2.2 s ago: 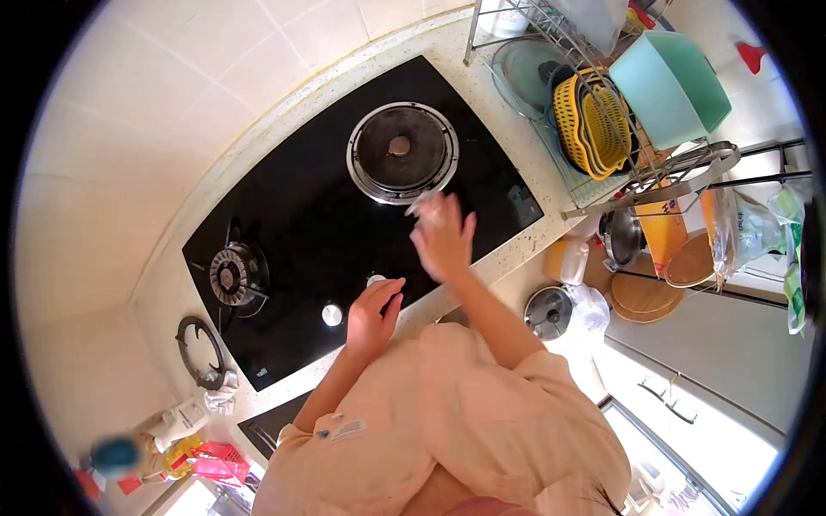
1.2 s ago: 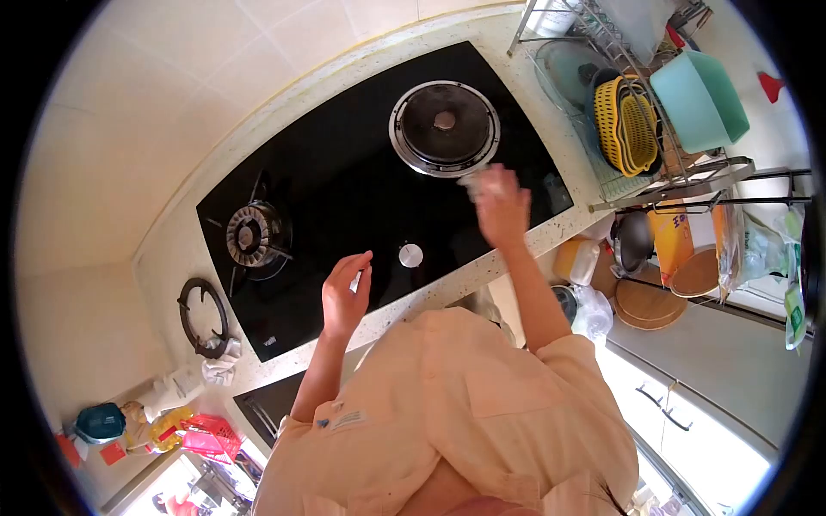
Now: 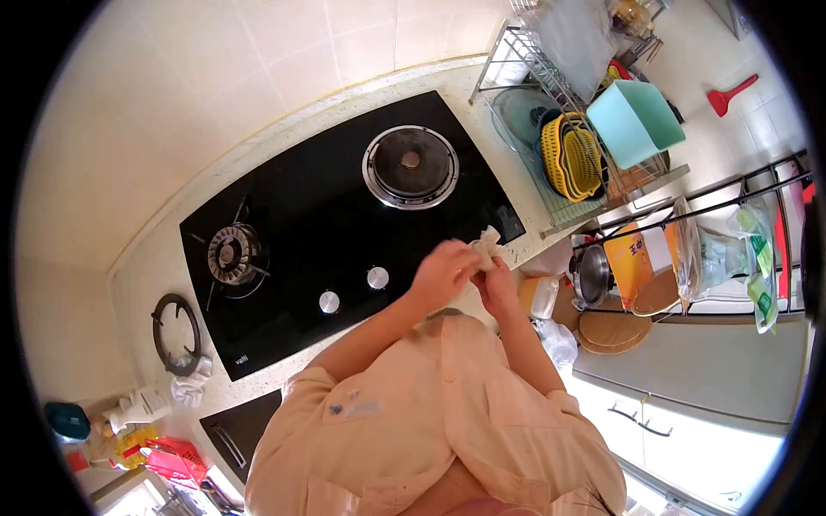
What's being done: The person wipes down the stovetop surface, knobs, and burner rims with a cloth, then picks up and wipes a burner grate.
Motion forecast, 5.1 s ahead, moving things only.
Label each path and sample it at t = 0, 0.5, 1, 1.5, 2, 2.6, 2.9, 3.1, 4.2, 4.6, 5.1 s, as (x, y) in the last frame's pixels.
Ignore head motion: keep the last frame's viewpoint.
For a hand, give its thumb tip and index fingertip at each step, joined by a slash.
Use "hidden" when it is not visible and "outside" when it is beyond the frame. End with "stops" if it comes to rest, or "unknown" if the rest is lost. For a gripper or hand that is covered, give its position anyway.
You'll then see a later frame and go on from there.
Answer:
small crumpled off-white wiping cloth: (485, 248) (488, 214) (410, 100) (422, 121) (372, 114) (385, 110) (382, 114) (331, 130) (367, 125) (283, 184) (300, 157)
left hand: (467, 267)/(472, 256) (452, 262)/(457, 246) (421, 238)/(419, 225) (402, 231)/(401, 219) (391, 236)/(390, 224) (378, 249)/(378, 236) (374, 256)/(374, 243) (370, 267)/(370, 253) (356, 283)/(356, 272) (345, 290)/(344, 279) (328, 300)/(325, 289)
right hand: (480, 254)/(473, 250) (482, 233)/(482, 206) (413, 102)/(405, 94) (420, 121)/(421, 121) (369, 114)/(366, 116) (379, 112)/(381, 111) (376, 117)/(384, 112) (328, 132)/(337, 122) (367, 123)/(369, 121) (289, 172)/(290, 174) (297, 165)/(299, 169)

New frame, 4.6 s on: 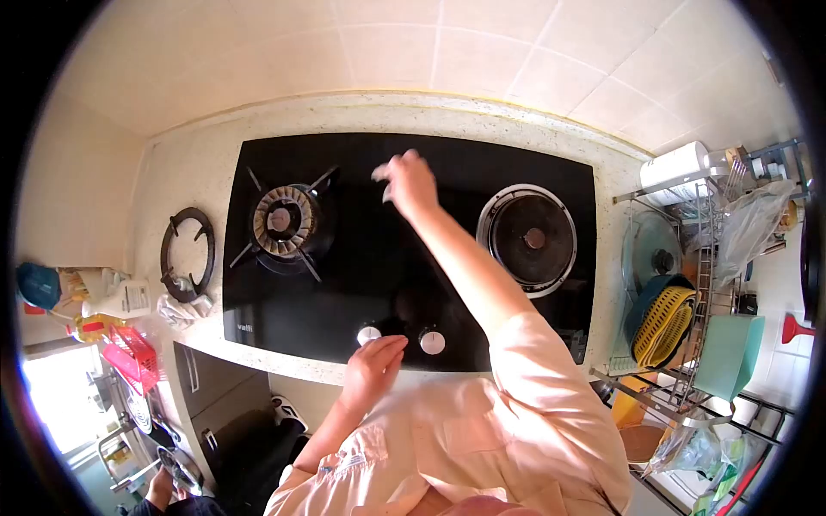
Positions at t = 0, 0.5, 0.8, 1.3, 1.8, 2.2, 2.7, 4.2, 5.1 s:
small crumpled off-white wiping cloth: (386, 177) (424, 161) (422, 160) (434, 275) (448, 151) (405, 237) (445, 247) (575, 343) (571, 172)
left hand: (399, 354)/(404, 343) (375, 356)/(379, 344) (366, 358)/(370, 348) (369, 368)/(373, 356) (367, 370)/(370, 359) (377, 374)/(382, 364) (386, 390)/(393, 381) (234, 280)/(230, 267) (397, 341)/(406, 330)
right hand: (400, 167)/(400, 169) (415, 169)/(415, 174) (420, 159)/(418, 168) (437, 267)/(437, 266) (448, 159)/(442, 152) (416, 248)/(401, 245) (458, 257)/(451, 251) (567, 346)/(570, 337) (578, 178)/(575, 173)

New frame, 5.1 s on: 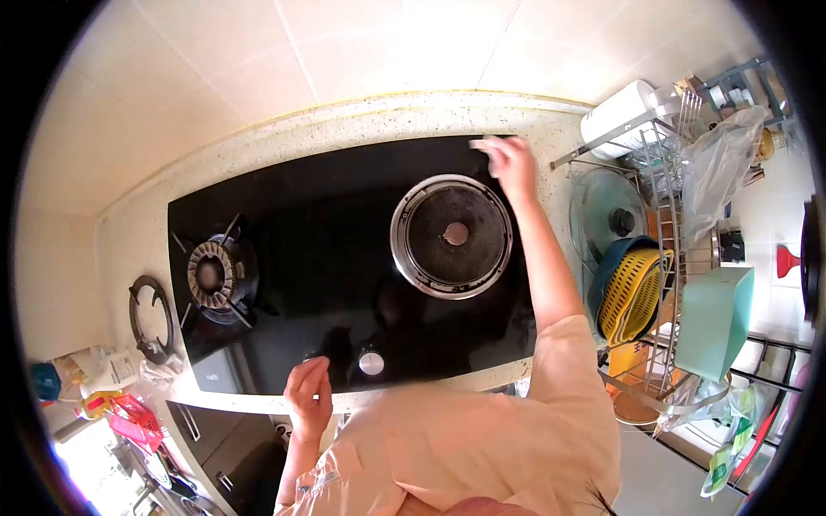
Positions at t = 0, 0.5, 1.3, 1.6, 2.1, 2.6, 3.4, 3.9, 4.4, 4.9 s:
small crumpled off-white wiping cloth: (487, 150) (513, 125) (555, 302) (550, 312) (488, 373) (550, 287) (519, 381) (537, 372) (554, 368) (443, 393)
left hand: (323, 374)/(326, 363) (334, 365)/(338, 358) (344, 389)/(352, 383) (350, 402)/(358, 398) (368, 420)/(378, 419) (389, 434)/(399, 431) (441, 460)/(449, 456) (428, 456)/(438, 452) (412, 464)/(420, 458) (379, 470)/(387, 466)
right hand: (496, 154)/(491, 150) (512, 132)/(509, 129) (555, 295)/(558, 300) (553, 313)/(551, 317) (494, 382)/(495, 373) (553, 295)/(551, 292) (528, 381)/(528, 371) (531, 372)/(533, 367) (547, 366)/(549, 361) (456, 395)/(455, 390)

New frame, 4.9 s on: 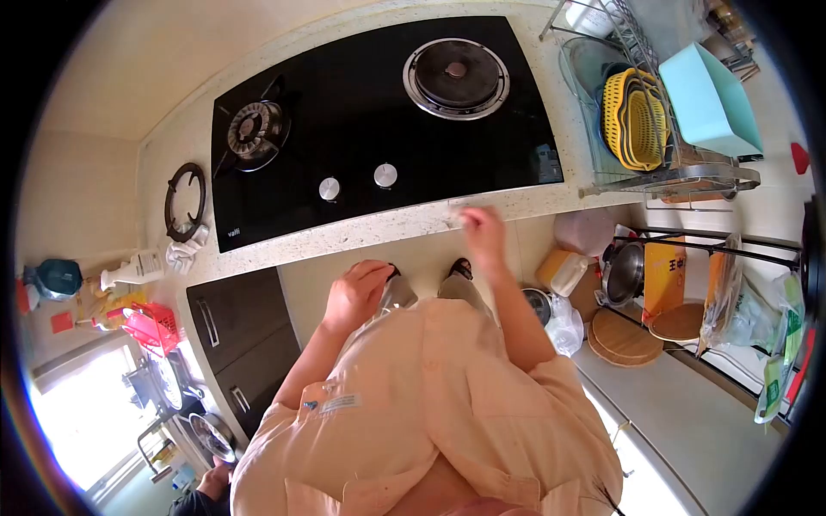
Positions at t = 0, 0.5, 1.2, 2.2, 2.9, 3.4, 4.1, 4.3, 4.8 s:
small crumpled off-white wiping cloth: (458, 214) (446, 213) (470, 209) (522, 199) (519, 209) (480, 210) (347, 233) (367, 229) (375, 224)
left hand: (382, 280)/(391, 271) (361, 291)/(367, 283) (339, 293)/(345, 285) (349, 287)/(356, 281) (343, 284)/(349, 277) (357, 269)/(368, 267) (345, 254)/(357, 253) (338, 255)/(350, 253) (324, 257)/(336, 257)
right hand: (471, 216)/(470, 211) (459, 216)/(459, 210) (470, 215)/(466, 207) (515, 208)/(515, 195) (517, 222)/(514, 203) (478, 229)/(471, 206) (356, 241)/(350, 231) (365, 243)/(356, 231) (376, 239)/(372, 228)

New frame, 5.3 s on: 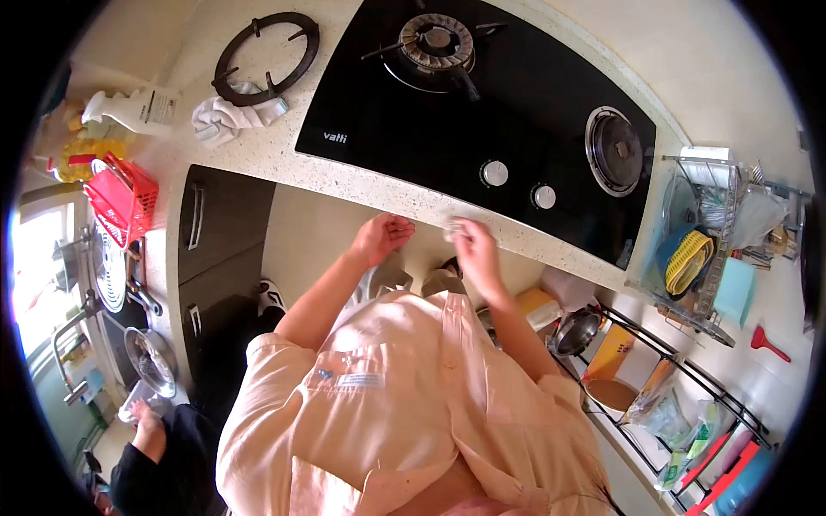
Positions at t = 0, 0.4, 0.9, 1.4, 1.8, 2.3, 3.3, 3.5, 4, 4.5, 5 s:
small crumpled off-white wiping cloth: (452, 228) (498, 230) (601, 270) (585, 260) (600, 270) (610, 272) (475, 216) (520, 232) (477, 217) (328, 165) (275, 163)
left hand: (392, 215)/(405, 222) (399, 226)/(410, 233) (420, 236)/(429, 241) (445, 246)/(452, 251) (444, 250)/(451, 252) (451, 256)/(457, 257) (411, 220)/(421, 226) (371, 211)/(383, 217) (339, 199)/(352, 205) (310, 189)/(323, 195) (290, 191)/(305, 188)
right hand: (454, 234)/(452, 220) (501, 244)/(501, 226) (596, 268)/(597, 267) (577, 265)/(578, 266) (595, 272)/(596, 272) (603, 267)/(604, 267) (477, 227)/(481, 226) (511, 230)/(514, 231) (458, 214)/(460, 216) (316, 176)/(318, 176) (270, 174)/(272, 169)

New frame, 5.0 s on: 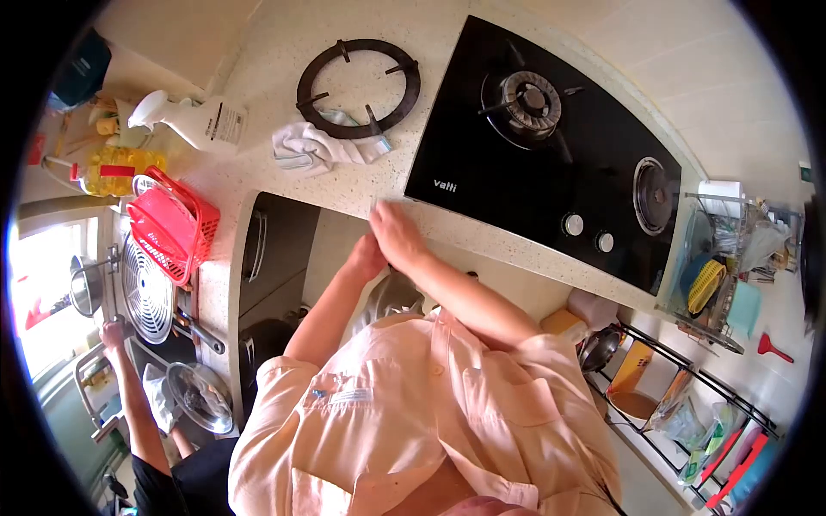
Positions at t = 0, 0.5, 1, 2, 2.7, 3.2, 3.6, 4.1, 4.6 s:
small crumpled off-white wiping cloth: (382, 205) (501, 228) (539, 249) (618, 330) (611, 354) (610, 351) (613, 272) (600, 274) (584, 277)
left hand: (382, 230)/(397, 227) (392, 233)/(399, 239) (420, 236)/(425, 242) (605, 379)/(623, 353) (626, 350)/(622, 347) (618, 350)/(618, 345) (616, 272)/(631, 260) (638, 291)/(649, 279) (590, 280)/(593, 271)
right hand: (378, 216)/(378, 211) (486, 242)/(488, 236) (519, 260)/(521, 257) (611, 338)/(615, 323) (575, 420)/(575, 412) (441, 475)/(443, 484) (511, 401)/(518, 399) (483, 416)/(489, 414) (526, 411)/(531, 406)

